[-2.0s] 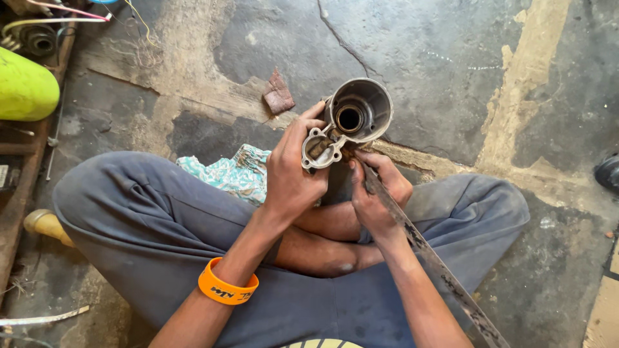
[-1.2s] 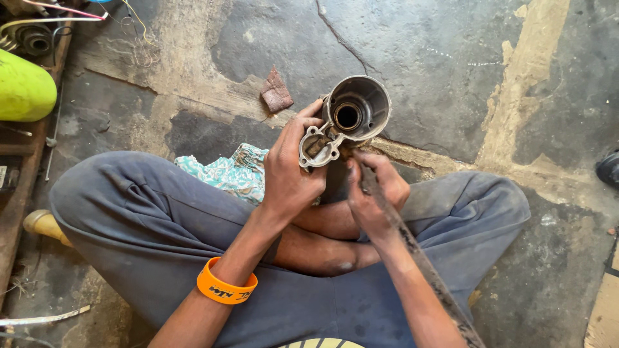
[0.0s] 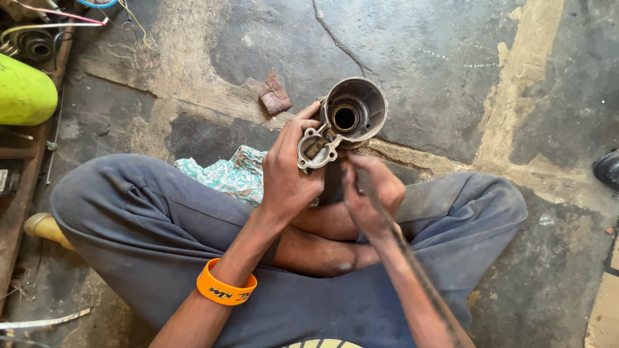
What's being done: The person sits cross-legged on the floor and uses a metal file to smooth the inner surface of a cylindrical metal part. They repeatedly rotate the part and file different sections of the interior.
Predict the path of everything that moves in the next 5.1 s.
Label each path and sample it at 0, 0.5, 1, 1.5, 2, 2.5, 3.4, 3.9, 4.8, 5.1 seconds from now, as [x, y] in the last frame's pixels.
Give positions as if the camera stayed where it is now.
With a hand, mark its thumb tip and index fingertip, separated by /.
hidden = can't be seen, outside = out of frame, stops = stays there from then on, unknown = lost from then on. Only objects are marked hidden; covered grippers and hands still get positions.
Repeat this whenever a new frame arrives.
long flat metal file blade: [412, 261] [407, 264] [413, 260] [419, 255] [503, 217] [499, 203] [486, 206] [481, 229] [354, 199] [344, 185]
left hand: [330, 150]/[318, 123] [327, 147]/[317, 123] [327, 148]/[320, 121] [329, 145]/[318, 120] [343, 156]/[317, 112] [330, 159]/[342, 146] [333, 136]/[307, 105] [328, 133]/[301, 103] [321, 132]/[311, 112] [319, 129]/[316, 111]
right hand: [349, 161]/[355, 154] [346, 163]/[348, 154] [356, 164]/[358, 155] [363, 158]/[368, 150] [426, 139]/[426, 133] [414, 138]/[412, 132] [411, 137]/[406, 132] [393, 153]/[400, 143] [338, 180]/[339, 161] [335, 172]/[339, 153]

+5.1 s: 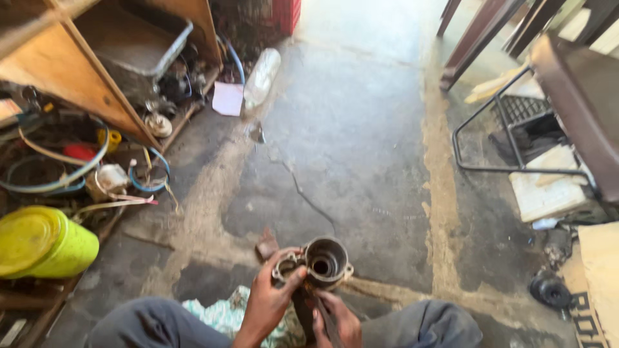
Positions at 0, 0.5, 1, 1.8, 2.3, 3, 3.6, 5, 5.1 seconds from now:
long flat metal file blade: [329, 325] outside outside outside outside outside outside outside outside
right hand: [320, 311]/[321, 291] [325, 307]/[324, 289] [325, 310]/[325, 291] [322, 309]/[323, 292] [325, 309]/[324, 291] [329, 310]/[331, 293] [327, 309]/[329, 292] [331, 305]/[331, 287] [331, 305]/[331, 287]

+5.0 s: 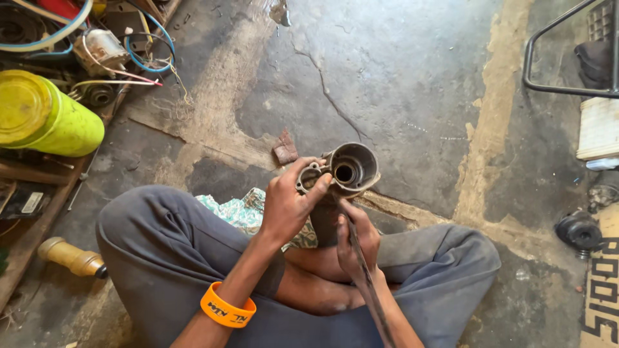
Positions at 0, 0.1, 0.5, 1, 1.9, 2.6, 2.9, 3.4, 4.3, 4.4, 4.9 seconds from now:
long flat metal file blade: [372, 290] [374, 288] [377, 288] [372, 291] [391, 296] [383, 294] [398, 292] [388, 296] [429, 293] [452, 289] [456, 278]
left hand: [330, 176]/[321, 165] [330, 177]/[321, 164] [330, 174]/[316, 165] [329, 174]/[313, 162] [332, 175]/[316, 164] [333, 176]/[318, 165] [334, 178]/[320, 164] [333, 177]/[319, 166] [332, 178]/[317, 166] [332, 178]/[318, 165] [349, 195]/[333, 163]
right hand: [345, 216]/[348, 200] [345, 217]/[348, 200] [347, 217]/[348, 203] [347, 218]/[347, 202] [345, 218]/[345, 202] [344, 222]/[342, 204] [349, 219]/[348, 202] [348, 218]/[347, 203] [371, 220]/[369, 205] [383, 218]/[381, 203] [400, 217]/[404, 204]

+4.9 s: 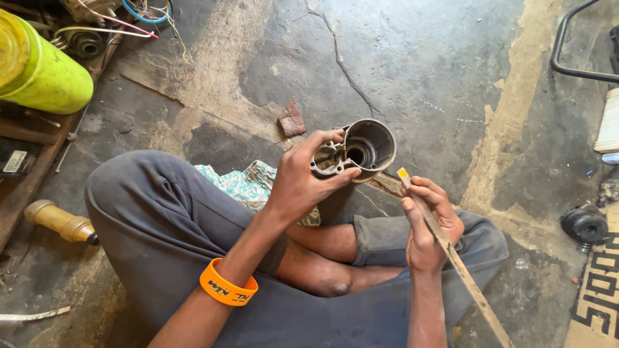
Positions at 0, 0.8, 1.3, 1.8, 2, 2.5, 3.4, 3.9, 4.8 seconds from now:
cylindrical metal housing: [356, 152] [356, 156] [353, 160] [351, 162] [349, 161] [348, 162] [351, 155] stops
long flat metal file blade: [459, 266] [481, 266] [491, 253] [488, 261] [486, 256] [491, 251] [473, 218] [485, 255] [485, 263]
left hand: [358, 174]/[343, 140] [370, 131]/[382, 120] [362, 125]/[372, 128] [357, 125]/[367, 131] [357, 124]/[367, 131] [355, 125]/[365, 131] [359, 120]/[370, 124] [358, 120]/[369, 129] [356, 122]/[368, 130]
right hand: [407, 201]/[413, 188] [401, 181]/[401, 160] [398, 174]/[397, 163] [400, 174]/[395, 165] [396, 173]/[392, 164] [391, 170]/[387, 163] [421, 178]/[411, 164] [399, 172]/[396, 162] [390, 170]/[388, 161]

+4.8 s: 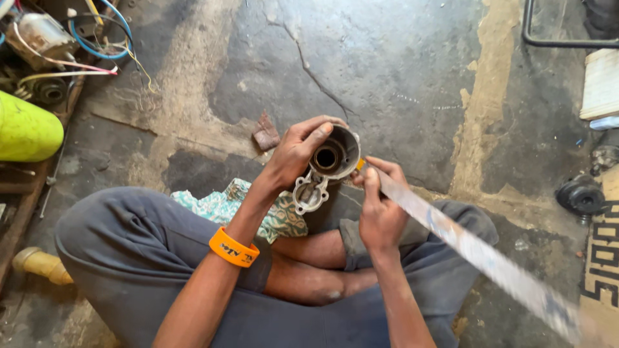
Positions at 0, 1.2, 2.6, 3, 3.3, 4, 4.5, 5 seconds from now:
cylindrical metal housing: [327, 161] [325, 164] [316, 165] stops
long flat metal file blade: [476, 251] [478, 254] [458, 232] [463, 253] [468, 250] [478, 251] [478, 231] [472, 234]
left hand: [329, 126]/[344, 132] [328, 126]/[341, 132] [317, 128]/[333, 130] stops
right hand: [371, 169]/[367, 161] [377, 172]/[366, 165] [365, 169]/[352, 181] [365, 172]/[350, 188] [363, 170]/[351, 186] [366, 165]/[353, 180] stops

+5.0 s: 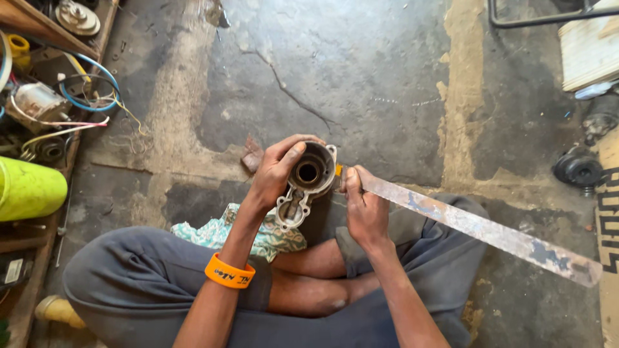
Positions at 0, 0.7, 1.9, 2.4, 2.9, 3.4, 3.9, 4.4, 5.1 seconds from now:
long flat metal file blade: [468, 223] [469, 196] [452, 254] [453, 235] [451, 238] [457, 255] [460, 255] [462, 266] [455, 286]
right hand: [350, 168]/[344, 185] [361, 167]/[351, 185] [344, 183]/[337, 194] [344, 180]/[335, 192] [345, 181]/[337, 196] [346, 180]/[337, 193] [345, 179]/[337, 192] [346, 182]/[335, 195] [344, 185]/[337, 198]

